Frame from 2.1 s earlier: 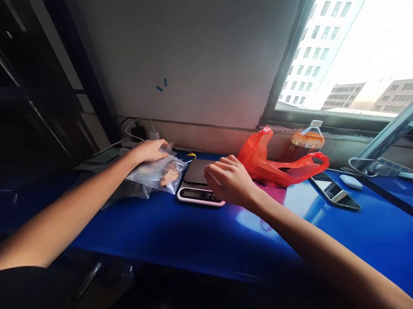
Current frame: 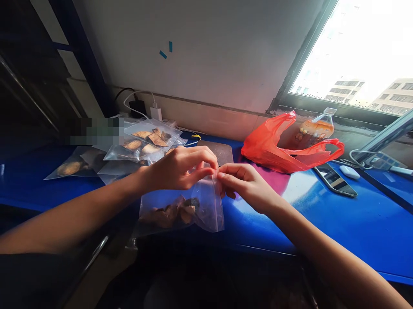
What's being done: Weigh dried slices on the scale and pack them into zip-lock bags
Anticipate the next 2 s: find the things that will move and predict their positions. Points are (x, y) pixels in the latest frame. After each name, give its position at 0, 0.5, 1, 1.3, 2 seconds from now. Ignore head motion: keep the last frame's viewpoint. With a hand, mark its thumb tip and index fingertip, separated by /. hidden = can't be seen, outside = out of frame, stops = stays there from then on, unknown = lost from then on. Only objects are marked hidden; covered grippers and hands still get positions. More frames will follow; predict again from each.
left hand: (212, 174)/(213, 174) (212, 177)/(216, 178) (213, 177)/(213, 182) (211, 173)/(211, 176) (216, 179)/(217, 183)
right hand: (212, 176)/(217, 189) (216, 189)/(214, 181) (210, 184)/(217, 170) (212, 182)/(216, 191) (220, 190)/(231, 200)

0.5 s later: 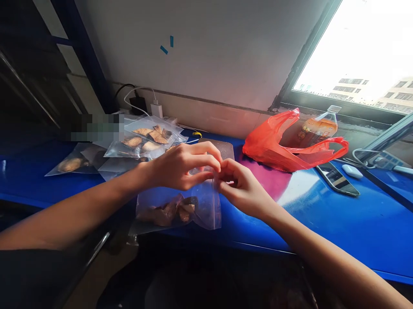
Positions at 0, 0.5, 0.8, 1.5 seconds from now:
clear zip-lock bag of dried slices: (177, 209) (181, 206) (183, 202) (188, 203)
right hand: (217, 187)/(215, 179) (211, 182)/(218, 167) (213, 180)/(218, 188) (221, 187)/(232, 198)

